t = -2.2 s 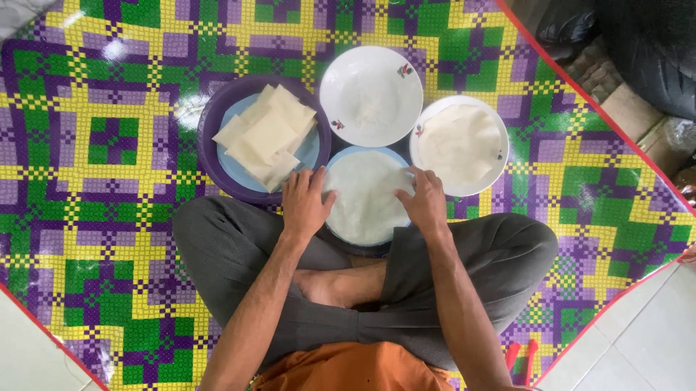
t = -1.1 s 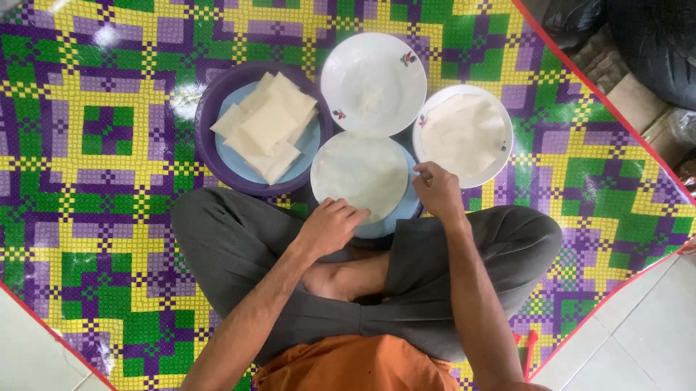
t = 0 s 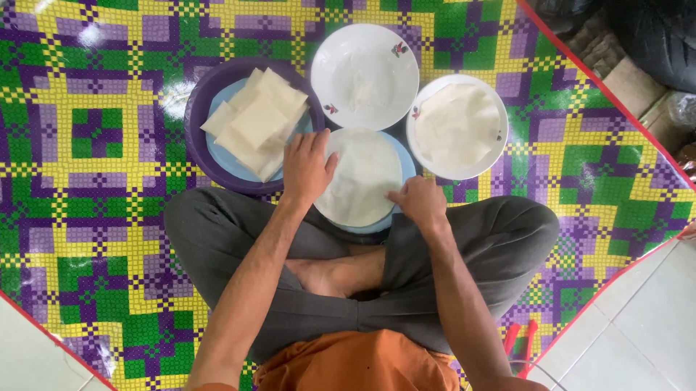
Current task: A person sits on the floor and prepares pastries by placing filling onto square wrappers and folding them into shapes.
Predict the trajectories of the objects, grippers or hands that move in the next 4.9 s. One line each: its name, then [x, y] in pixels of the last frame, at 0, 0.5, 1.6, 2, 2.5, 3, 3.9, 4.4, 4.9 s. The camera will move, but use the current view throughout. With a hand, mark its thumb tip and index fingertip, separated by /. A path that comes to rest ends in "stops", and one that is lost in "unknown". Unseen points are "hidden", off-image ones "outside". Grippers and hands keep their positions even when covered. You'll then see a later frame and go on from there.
left hand: [335, 153]/[328, 131] [328, 177]/[320, 176] [332, 217]/[324, 183] [360, 222]/[361, 185] [362, 214]/[364, 178] [366, 224]/[366, 185] [368, 219]/[365, 196] [341, 213]/[340, 185] [338, 215]/[334, 189]
right hand: [389, 195]/[405, 202] [410, 168]/[414, 167] [386, 175]/[392, 152] [388, 185]/[385, 172] [381, 193]/[373, 177] [395, 174]/[401, 159] [378, 191]/[376, 174] [370, 182]/[375, 157] [350, 186]/[355, 156]

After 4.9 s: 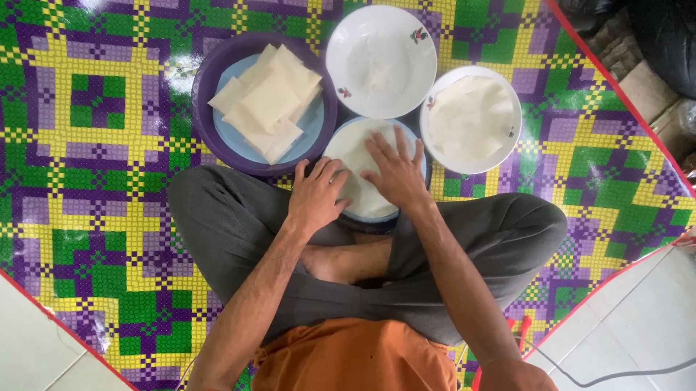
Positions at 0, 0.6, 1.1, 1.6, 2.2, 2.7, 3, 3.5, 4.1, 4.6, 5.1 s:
round white pastry wrapper: [373, 167] [370, 170] [373, 169] [372, 173] [370, 176] [370, 177] [369, 176] [388, 166] stops
pinch of shredded white filling: hidden hidden hidden hidden hidden hidden hidden hidden [385, 83] [385, 83] [388, 98]
left hand: [348, 200]/[345, 174] [362, 193]/[362, 161] [357, 196]/[353, 167] [359, 199]/[357, 167] [380, 236]/[377, 216] [364, 206]/[366, 179] [358, 190]/[354, 169] [368, 188]/[368, 181] [374, 191]/[372, 185] [387, 129]/[391, 125] [386, 111]/[387, 104]
right hand: [362, 171]/[368, 140] [396, 196]/[401, 162] [396, 195]/[399, 161] [397, 199]/[400, 168] [399, 192]/[403, 167] [386, 195]/[387, 167] [388, 194]/[391, 173] [398, 125]/[399, 114] [394, 90]/[392, 94] [427, 60]/[421, 52] [431, 69]/[424, 59]

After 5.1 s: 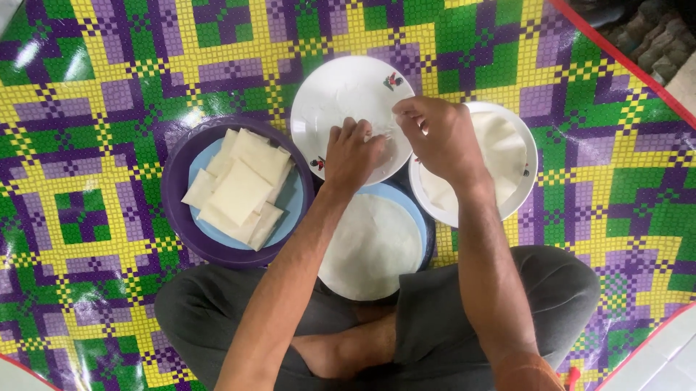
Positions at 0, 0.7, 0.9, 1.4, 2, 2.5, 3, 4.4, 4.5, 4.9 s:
pinch of shredded white filling: [376, 137] [367, 133] [366, 135] [383, 129] [370, 123] [366, 118] [366, 116] [368, 120] [368, 119] [375, 123]
left hand: [380, 148]/[378, 140] [357, 123]/[355, 122] [360, 127]/[360, 124] [374, 138]/[373, 126] [366, 117]/[367, 114] [353, 117]/[356, 105] [362, 112]/[359, 102] [357, 122]/[362, 112] [353, 114]/[363, 110] [372, 126]/[370, 116]
right hand: [408, 120]/[400, 107] [391, 140]/[389, 127] [389, 131]/[391, 134] [399, 122]/[391, 118] [381, 131]/[379, 125] [386, 113]/[381, 113] [378, 120]/[369, 116] [373, 126]/[369, 115] [380, 124]/[371, 115] [385, 128]/[375, 117]

